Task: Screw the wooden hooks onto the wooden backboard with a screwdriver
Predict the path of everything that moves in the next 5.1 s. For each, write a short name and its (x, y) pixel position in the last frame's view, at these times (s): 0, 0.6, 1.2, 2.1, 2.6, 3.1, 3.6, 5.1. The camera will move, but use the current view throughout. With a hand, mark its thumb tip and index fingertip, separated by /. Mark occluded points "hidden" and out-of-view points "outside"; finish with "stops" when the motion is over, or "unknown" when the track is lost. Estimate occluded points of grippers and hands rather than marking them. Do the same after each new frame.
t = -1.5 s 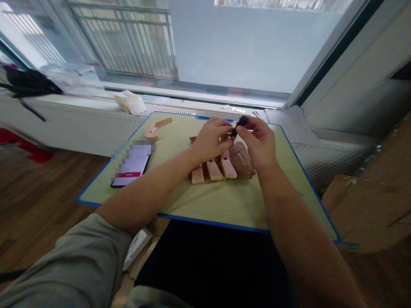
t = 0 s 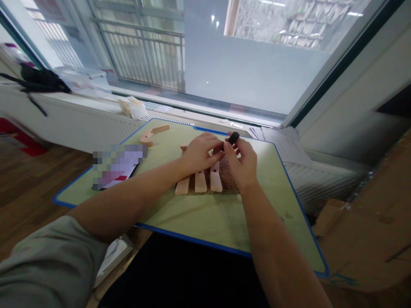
black-handled screwdriver: (229, 144) (227, 143) (225, 143) (224, 142) (223, 142) (224, 143) (228, 147) (244, 153)
left hand: (224, 152)/(222, 152) (225, 152)/(221, 153) (224, 150)/(221, 150) (223, 151)/(223, 148) (221, 150)/(223, 148) (222, 152)/(224, 151) (219, 151)/(224, 146) (213, 159)/(219, 164)
right hand: (226, 144)/(226, 135) (225, 143)/(234, 128) (223, 144)/(230, 128) (223, 144)/(228, 129) (223, 145)/(225, 128) (221, 146)/(226, 130) (220, 145)/(232, 144) (258, 142)/(250, 146)

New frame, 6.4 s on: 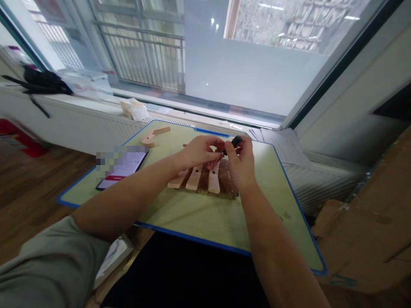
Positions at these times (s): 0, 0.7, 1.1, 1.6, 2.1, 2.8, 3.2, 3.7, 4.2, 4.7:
left hand: (225, 157)/(228, 151) (225, 158)/(225, 155) (223, 156)/(223, 156) (224, 155)/(224, 156) (223, 156)/(222, 153) (224, 155)/(224, 152) (223, 152)/(222, 154) (224, 154)/(221, 155) stops
right hand: (227, 142)/(232, 141) (229, 143)/(228, 134) (232, 144)/(227, 133) (231, 145)/(227, 135) (234, 144)/(229, 134) (228, 146)/(228, 133) (230, 145)/(228, 131) (225, 147)/(230, 136) (227, 148)/(229, 135) (225, 148)/(228, 133)

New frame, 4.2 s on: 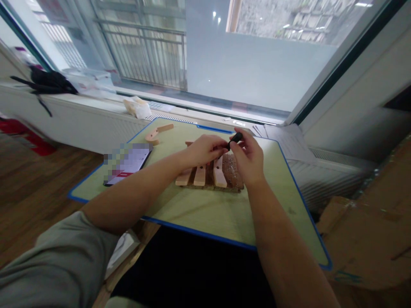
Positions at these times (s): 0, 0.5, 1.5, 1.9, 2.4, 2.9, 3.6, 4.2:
black-handled screwdriver: (231, 143) (228, 142) (229, 141) (228, 142) (233, 144) (252, 145) (244, 150) (245, 148)
left hand: (226, 150)/(226, 153) (225, 150)/(223, 154) (223, 148)/(227, 151) (225, 149)/(223, 155) (218, 154)/(224, 155) (196, 124)/(198, 125) (198, 145)/(198, 142) (190, 147)/(190, 149)
right hand: (231, 144)/(233, 131) (229, 144)/(232, 129) (227, 142)/(227, 135) (224, 144)/(228, 134) (227, 141)/(234, 139) (260, 136)/(258, 144) (251, 151)/(254, 149) (250, 151)/(255, 147)

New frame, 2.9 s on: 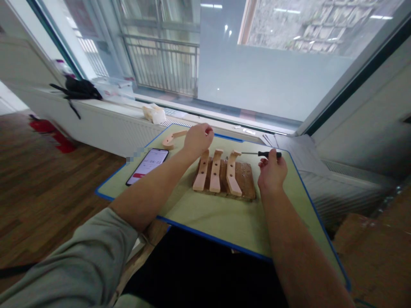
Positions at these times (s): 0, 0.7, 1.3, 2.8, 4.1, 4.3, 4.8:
black-handled screwdriver: (263, 154) (255, 159) (255, 157) (253, 157) (252, 155) (251, 155) (249, 158)
left hand: (210, 132)/(212, 133) (210, 151)/(209, 149) (201, 153)/(201, 155) (228, 174)/(233, 175) (231, 176)/(233, 174) (231, 175)/(232, 175) (241, 170)/(237, 173)
right hand: (272, 147)/(270, 154) (262, 160)/(265, 158) (261, 159)/(266, 156) (260, 157)/(264, 156) (254, 148)/(256, 143) (253, 148)/(255, 143) (250, 150)/(248, 145)

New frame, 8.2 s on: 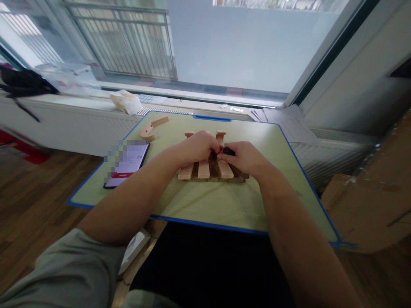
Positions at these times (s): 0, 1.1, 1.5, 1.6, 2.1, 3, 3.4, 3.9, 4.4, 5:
black-handled screwdriver: (229, 151) (249, 132) (238, 134) (237, 134) (235, 135) (232, 133) (229, 134) (230, 135) (229, 135) (234, 134)
left hand: (208, 152)/(218, 159) (222, 157)/(225, 156) (222, 157)/(222, 157) (222, 157)/(221, 157) (223, 158)/(223, 157) (227, 144)/(226, 146) (229, 140)/(225, 139) (232, 144)/(228, 140) (232, 146)/(228, 142) (232, 146)/(230, 146)
right hand: (218, 157)/(217, 157) (248, 123)/(241, 116) (240, 123)/(238, 119) (238, 124)/(236, 120) (233, 128)/(232, 120) (229, 131)/(230, 127) (227, 133)/(229, 127) (231, 130)/(231, 126) (230, 132)/(231, 125) (228, 134)/(228, 126)

